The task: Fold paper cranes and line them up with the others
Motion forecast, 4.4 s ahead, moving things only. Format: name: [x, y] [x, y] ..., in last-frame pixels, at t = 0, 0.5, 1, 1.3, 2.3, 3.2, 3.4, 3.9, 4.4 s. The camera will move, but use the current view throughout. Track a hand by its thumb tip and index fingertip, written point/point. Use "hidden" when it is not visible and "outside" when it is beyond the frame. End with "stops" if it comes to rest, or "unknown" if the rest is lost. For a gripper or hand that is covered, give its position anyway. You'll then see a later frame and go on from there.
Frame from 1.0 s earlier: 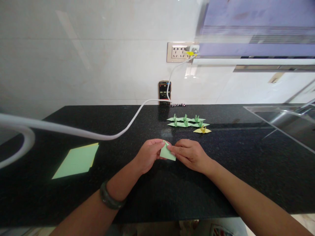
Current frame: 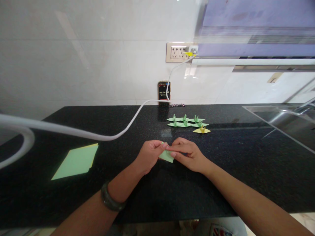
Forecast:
light green origami paper being folded: [166, 154] [167, 155] [167, 153] [169, 153] [173, 151] [170, 143] stops
left hand: [168, 144]/[170, 150] [169, 145]/[171, 150] [167, 143]/[169, 147] [171, 147]/[170, 150] [172, 150]/[174, 152] [168, 144]/[174, 149] [170, 146]/[176, 150] [173, 150]/[173, 157] [171, 150]/[172, 157]
right hand: [173, 154]/[168, 152] [171, 152]/[174, 156] [173, 152]/[170, 153] [175, 152]/[172, 154] [176, 145]/[177, 150] [177, 149]/[172, 148] [177, 145]/[176, 146] [175, 146]/[175, 149] [175, 147]/[174, 149]

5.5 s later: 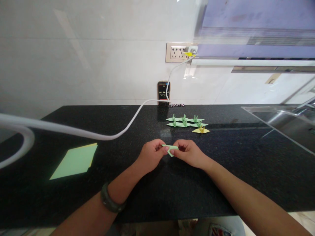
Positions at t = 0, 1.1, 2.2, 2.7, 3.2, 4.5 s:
light green origami paper being folded: [170, 149] [171, 152] [172, 154] [173, 153] [175, 149] [176, 155]
left hand: [169, 148]/[167, 150] [170, 147]/[170, 148] [170, 149]/[169, 156] [170, 150]/[169, 157] [171, 149]/[170, 156] [173, 155]/[172, 162]
right hand: [172, 152]/[174, 154] [171, 153]/[176, 158] [173, 147]/[173, 151] [174, 145]/[175, 149] [177, 141]/[177, 146] [176, 144]/[174, 153]

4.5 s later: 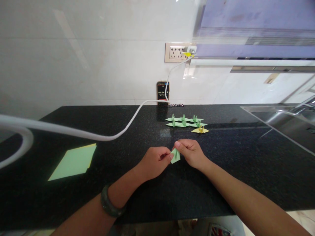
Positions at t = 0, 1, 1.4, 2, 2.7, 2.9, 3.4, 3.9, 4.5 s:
light green origami paper being folded: [175, 155] [172, 147] [171, 147] [172, 147] [170, 148] [171, 148] [169, 147] stops
left hand: [172, 155]/[171, 162] [170, 150]/[170, 153] [169, 149]/[169, 151] [170, 146]/[171, 146] [171, 151]/[170, 147] [169, 147]/[171, 148] [168, 144]/[171, 147] [167, 143]/[169, 144] [167, 143]/[169, 144]
right hand: [175, 144]/[173, 154] [173, 147]/[174, 153] [173, 146]/[171, 142] [176, 145]/[170, 142] [177, 142]/[171, 145] [177, 142]/[171, 144] stops

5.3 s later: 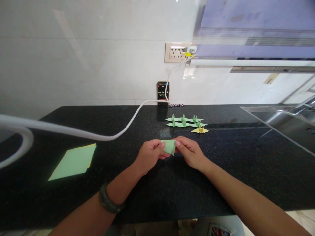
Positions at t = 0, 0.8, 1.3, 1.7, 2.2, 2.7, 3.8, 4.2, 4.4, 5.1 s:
light green origami paper being folded: [169, 147] [169, 147] [169, 147] [169, 147] [170, 149] [172, 148] [165, 154] [166, 154] [166, 154] [169, 155]
left hand: [167, 143]/[170, 145] [167, 142]/[169, 146] [167, 143]/[170, 146] [167, 143]/[170, 146] [170, 147]/[170, 147] [171, 146]/[171, 150] [167, 145]/[163, 155] [166, 143]/[165, 155] [167, 142]/[166, 155] [167, 143]/[168, 155]
right hand: [176, 144]/[169, 145] [176, 144]/[170, 146] [177, 144]/[171, 148] [177, 144]/[171, 147] [172, 149]/[169, 148] [172, 153]/[168, 152] [173, 150]/[171, 155] [173, 150]/[171, 156] [173, 151]/[170, 155] [173, 149]/[170, 151]

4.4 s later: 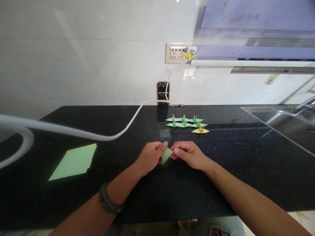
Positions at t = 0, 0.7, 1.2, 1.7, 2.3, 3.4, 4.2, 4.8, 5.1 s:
light green origami paper being folded: [166, 155] [169, 156] [173, 151] [173, 149] [172, 153] [172, 149] [173, 151] [173, 152] [164, 140]
left hand: [168, 143]/[167, 155] [168, 144]/[169, 155] [171, 151]/[173, 151] [171, 154]/[172, 157] [170, 154]/[170, 158] [166, 142]/[171, 149] [172, 147]/[173, 152] [172, 150]/[172, 156] [164, 142]/[165, 145]
right hand: [174, 151]/[171, 155] [174, 150]/[170, 151] [173, 150]/[171, 149] [173, 150]/[172, 146] [169, 156]/[169, 149] [173, 148]/[169, 149] [172, 147]/[169, 148] [176, 143]/[172, 143] [169, 158]/[171, 148]

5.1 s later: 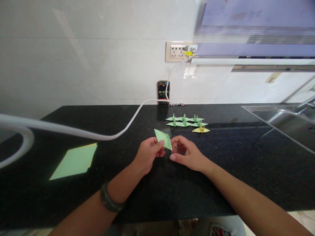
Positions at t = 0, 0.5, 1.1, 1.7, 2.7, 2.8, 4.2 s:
light green origami paper being folded: [164, 139] [168, 142] [172, 153] [168, 150] [169, 155] [169, 156] [168, 153]
left hand: [165, 141]/[165, 145] [169, 146]/[167, 138] [176, 154]/[174, 144] [173, 152]/[172, 148] [174, 153]/[172, 156] [175, 154]/[173, 157] [174, 152]/[171, 145]
right hand: [170, 157]/[171, 147] [171, 152]/[171, 151] [173, 146]/[175, 155] [173, 145]/[171, 146] [172, 148]/[172, 150] stops

